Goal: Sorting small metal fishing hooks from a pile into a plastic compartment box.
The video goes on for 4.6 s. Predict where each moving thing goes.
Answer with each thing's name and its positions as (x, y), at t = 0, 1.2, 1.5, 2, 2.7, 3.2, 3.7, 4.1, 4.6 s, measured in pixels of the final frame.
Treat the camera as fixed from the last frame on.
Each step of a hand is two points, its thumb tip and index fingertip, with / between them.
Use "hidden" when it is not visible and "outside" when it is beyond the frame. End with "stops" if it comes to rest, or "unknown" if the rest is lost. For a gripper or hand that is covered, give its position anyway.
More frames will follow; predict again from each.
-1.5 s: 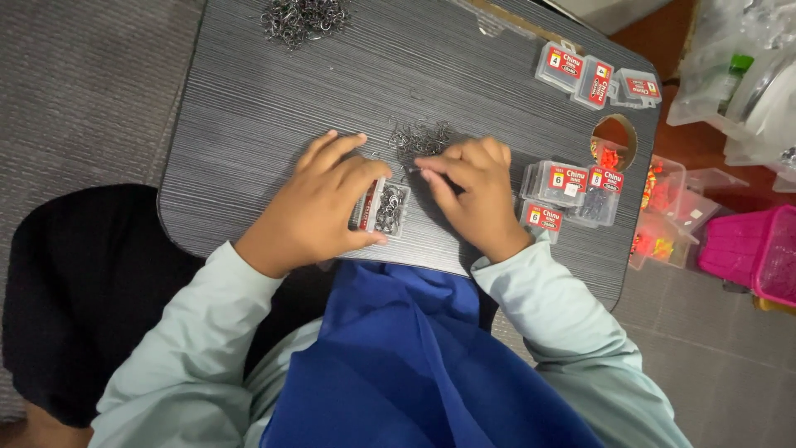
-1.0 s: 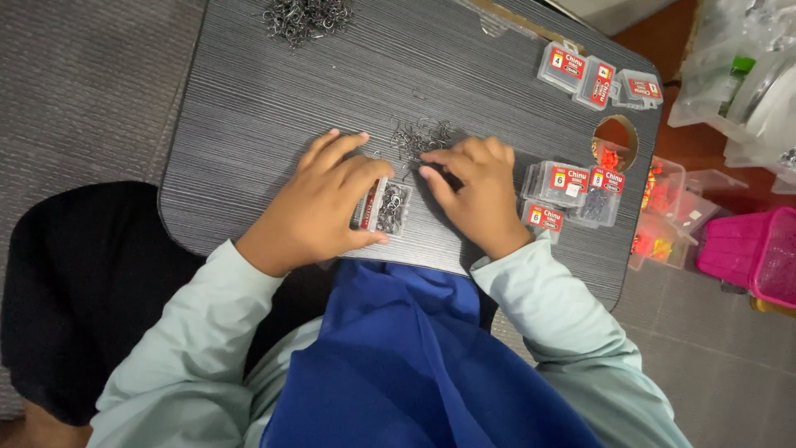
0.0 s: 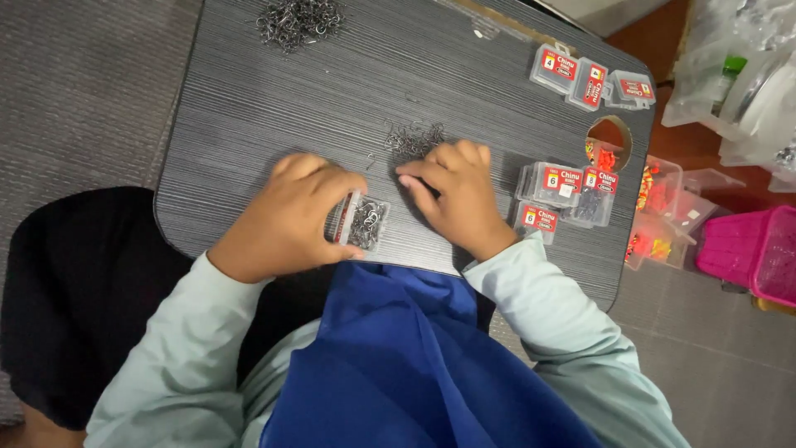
small metal fishing hook: hidden (419, 181) (419, 181) (418, 180) (412, 186) (409, 191) (409, 198) hidden hidden
left hand: (368, 259)/(369, 182) (362, 248)/(364, 175) (368, 246)/(363, 175) (372, 243)/(363, 177) (377, 246)/(367, 185) (372, 248)/(368, 180) (367, 247)/(365, 180) stops
right hand: (398, 180)/(399, 175) (431, 181)/(427, 178) (423, 193)/(427, 184) (419, 183)/(425, 176) (413, 187)/(412, 179) (408, 191)/(412, 188) (409, 195)/(407, 191) (403, 199)/(413, 186) (392, 194)/(399, 184)

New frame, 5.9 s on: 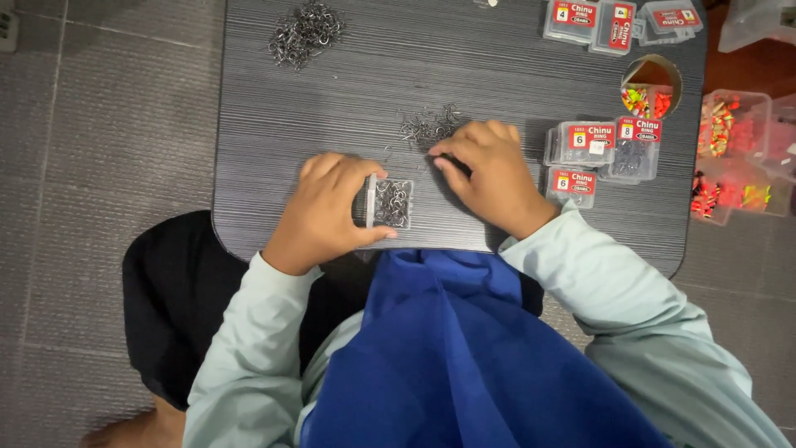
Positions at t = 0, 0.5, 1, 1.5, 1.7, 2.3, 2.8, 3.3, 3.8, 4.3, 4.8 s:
right hand: (433, 162)/(435, 154) (429, 168)/(436, 163) (448, 150)/(439, 140) (449, 161)/(446, 156) (435, 173)/(438, 153) (439, 164)/(439, 153) (433, 183)/(436, 177) (422, 184)/(422, 177) (441, 182)/(444, 173) (443, 174)/(448, 168) (431, 173)/(432, 165)

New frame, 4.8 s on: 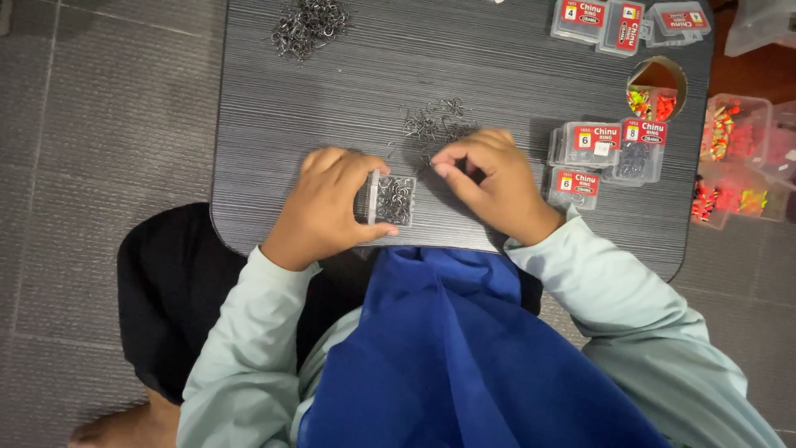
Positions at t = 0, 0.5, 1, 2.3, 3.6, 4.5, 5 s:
right hand: (435, 169)/(437, 161) (432, 171)/(432, 164) (422, 178)/(419, 172) (433, 165)/(427, 157) (420, 183)/(416, 172) (436, 171)/(436, 162) (450, 168)/(449, 163)

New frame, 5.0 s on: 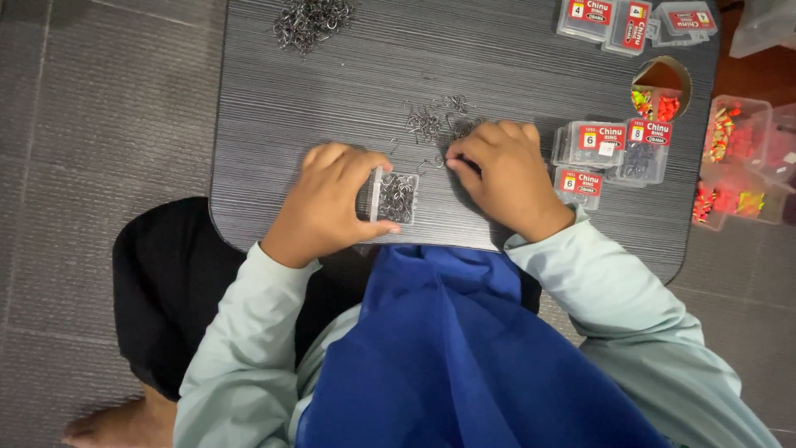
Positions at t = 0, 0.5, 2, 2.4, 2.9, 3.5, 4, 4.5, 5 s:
right hand: (451, 164)/(451, 159) (438, 166)/(438, 157) (434, 161)/(437, 152) (440, 157)/(445, 154) (468, 142)/(462, 130) (443, 170)/(448, 157) (451, 156)/(452, 141) (435, 173)/(434, 155) (429, 177)/(432, 161)

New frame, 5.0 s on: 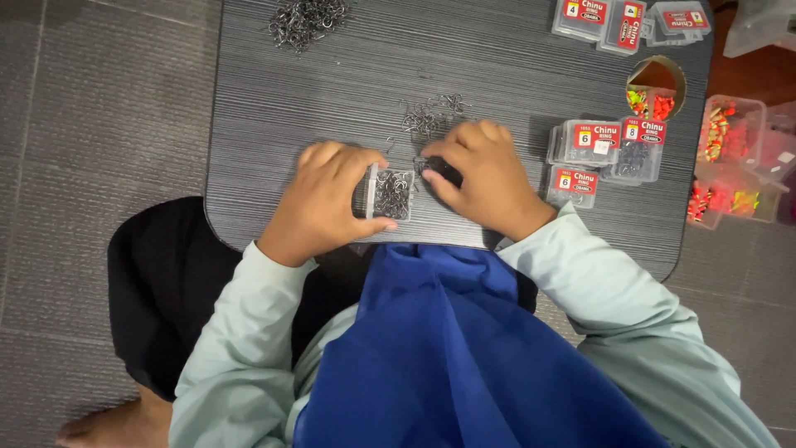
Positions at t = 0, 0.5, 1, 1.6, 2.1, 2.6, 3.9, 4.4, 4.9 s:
right hand: (425, 176)/(427, 159) (432, 155)/(429, 152) (437, 160)/(432, 158) (440, 156)/(431, 146) (438, 167)/(443, 156) (426, 174)/(422, 163) (427, 177)/(422, 165) (433, 170)/(436, 163) (448, 152)/(449, 150)

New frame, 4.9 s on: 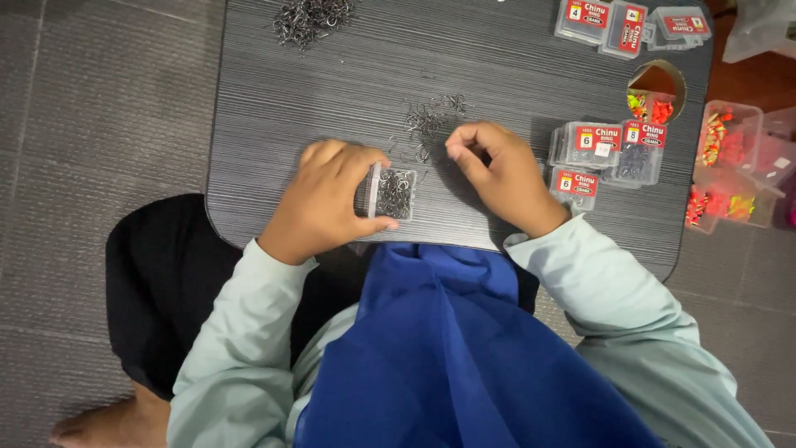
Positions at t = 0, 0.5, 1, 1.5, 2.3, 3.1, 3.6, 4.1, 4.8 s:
right hand: (450, 152)/(452, 150) (432, 163)/(425, 154) (426, 174)/(429, 169) (433, 165)/(438, 159) (446, 171)/(446, 163) (449, 143)/(441, 127) (459, 142)/(450, 133) (451, 150)/(452, 145) (449, 151)/(452, 150)

